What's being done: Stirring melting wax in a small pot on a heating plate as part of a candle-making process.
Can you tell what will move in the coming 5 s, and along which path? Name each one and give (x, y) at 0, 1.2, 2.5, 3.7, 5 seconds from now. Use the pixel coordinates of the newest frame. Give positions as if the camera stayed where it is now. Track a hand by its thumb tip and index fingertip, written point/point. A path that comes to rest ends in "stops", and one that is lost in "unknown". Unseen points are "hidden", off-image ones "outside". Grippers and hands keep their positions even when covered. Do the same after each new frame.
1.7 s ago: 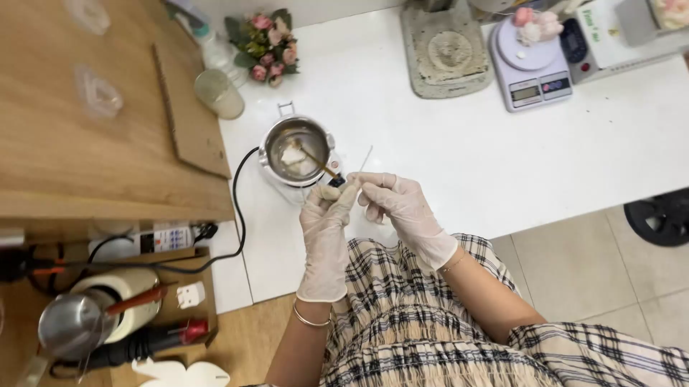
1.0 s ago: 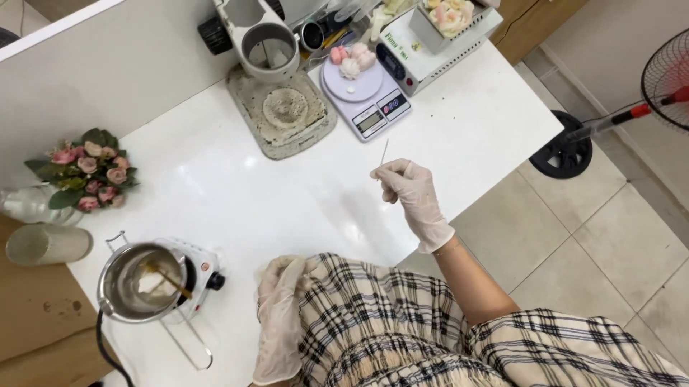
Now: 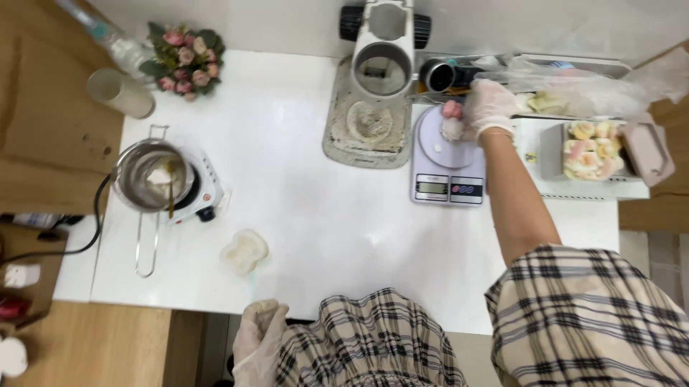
small gold spoon: (171, 191) (341, 161) (345, 170) (338, 180) (352, 182)
steel melting pot with wire handle: (151, 175) (340, 155) (323, 169) stops
left hand: (284, 310)/(275, 304) (345, 216)/(348, 209) (335, 232)/(341, 239) stops
right hand: (478, 94)/(476, 93) (347, 194)/(340, 177) (353, 174)/(349, 170) (348, 184)/(342, 179) (359, 183)/(348, 182)

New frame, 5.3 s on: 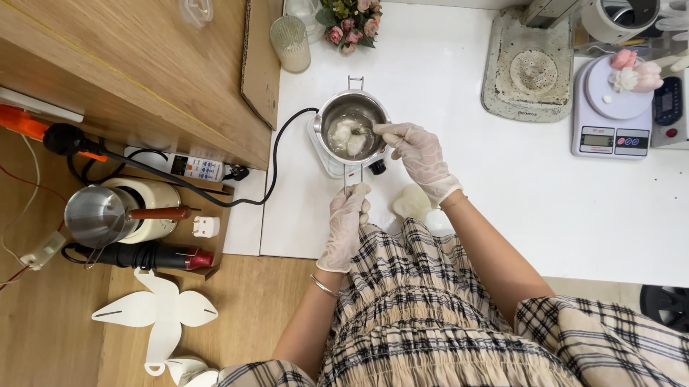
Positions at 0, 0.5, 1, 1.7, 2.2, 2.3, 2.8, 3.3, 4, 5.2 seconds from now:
small gold spoon: (375, 130) (383, 126) (370, 146) (370, 137) (381, 122) (380, 117) (373, 142) (375, 139) (368, 143) (377, 125)
right hand: (386, 134)/(378, 129) (391, 129)/(383, 123) (388, 137)/(378, 141) (381, 144)/(375, 136) (401, 124)/(391, 118) (395, 126)/(387, 119) (394, 134)/(381, 137) (385, 142)/(379, 135) (380, 140)/(372, 135) (388, 127)/(381, 120)

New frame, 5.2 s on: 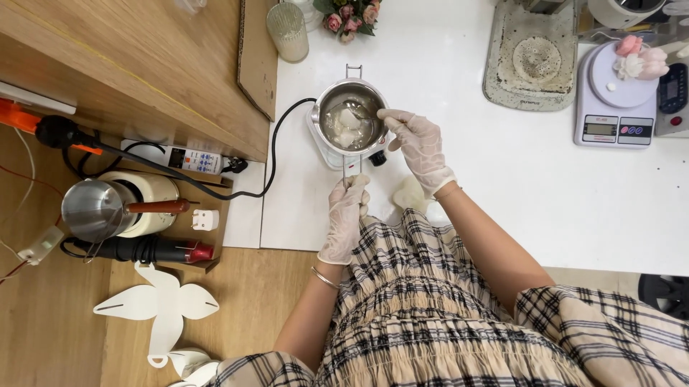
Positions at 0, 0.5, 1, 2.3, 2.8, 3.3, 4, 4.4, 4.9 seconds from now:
small gold spoon: (377, 117) (373, 122) (361, 139) (372, 130) (385, 118) (373, 138) (369, 133) (385, 121) (373, 138)
right hand: (388, 119)/(381, 112) (387, 125)/(377, 119) (376, 139)/(368, 132) (387, 136)/(380, 129) (398, 123)/(392, 112) (391, 133)/(379, 133) (383, 135)/(374, 128) (401, 123)/(391, 117) (389, 138)/(379, 132)

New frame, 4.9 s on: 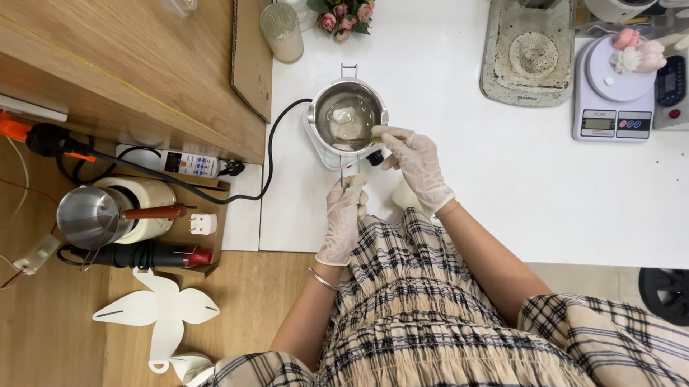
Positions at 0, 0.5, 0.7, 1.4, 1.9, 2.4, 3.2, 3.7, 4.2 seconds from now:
small gold spoon: (368, 140) (376, 123) (373, 135) (358, 133) (341, 143) (340, 153) (332, 162) (337, 161) (329, 161)
left hand: (360, 179)/(362, 183) (361, 180)/(362, 185) (362, 179)/(362, 184) (359, 183)/(362, 185) (359, 180)/(363, 184) (356, 183)/(360, 187) (350, 188)/(357, 188) stops
right hand: (384, 140)/(374, 134) (388, 126)/(379, 118) (387, 132)/(377, 128) (380, 145)/(371, 133) (364, 163)/(351, 146) (368, 180)/(339, 158) (355, 199)/(327, 178) (340, 205)/(333, 182) (343, 196)/(328, 174)

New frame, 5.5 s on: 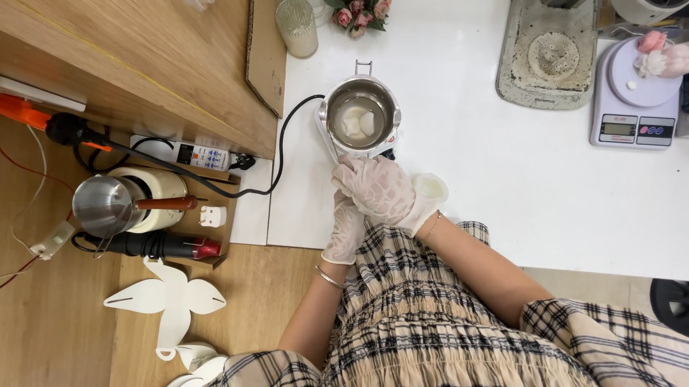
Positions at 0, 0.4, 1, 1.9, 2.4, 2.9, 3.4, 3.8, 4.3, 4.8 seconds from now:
small gold spoon: (335, 151) (337, 144) (340, 148) (386, 111) (386, 126) (385, 122) (373, 117) (365, 111) (359, 108) (360, 105)
right hand: (345, 190)/(341, 177) (348, 187)/(344, 172) (349, 188)/(348, 176) (392, 138)/(387, 124) (402, 114)/(393, 120) (411, 112)/(399, 118) (408, 118)/(396, 117) (411, 93)/(387, 103) (408, 85)/(385, 98) (406, 79)/(385, 94)

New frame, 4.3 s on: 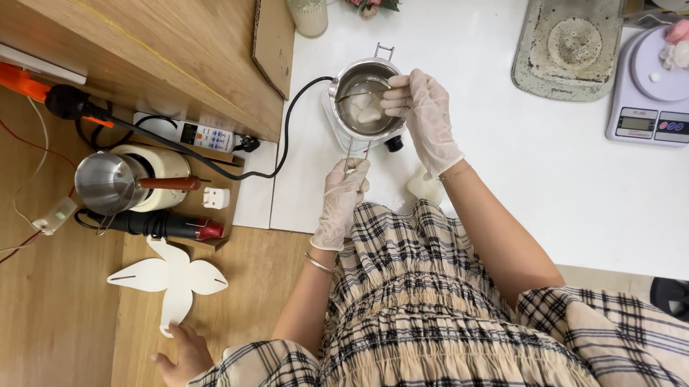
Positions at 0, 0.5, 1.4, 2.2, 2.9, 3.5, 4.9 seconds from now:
right hand: (420, 70)/(395, 84) (418, 64)/(394, 79) (418, 60)/(395, 76) (419, 60)/(397, 75) (419, 57)/(397, 73) (406, 57)/(387, 77) (423, 53)/(403, 71)

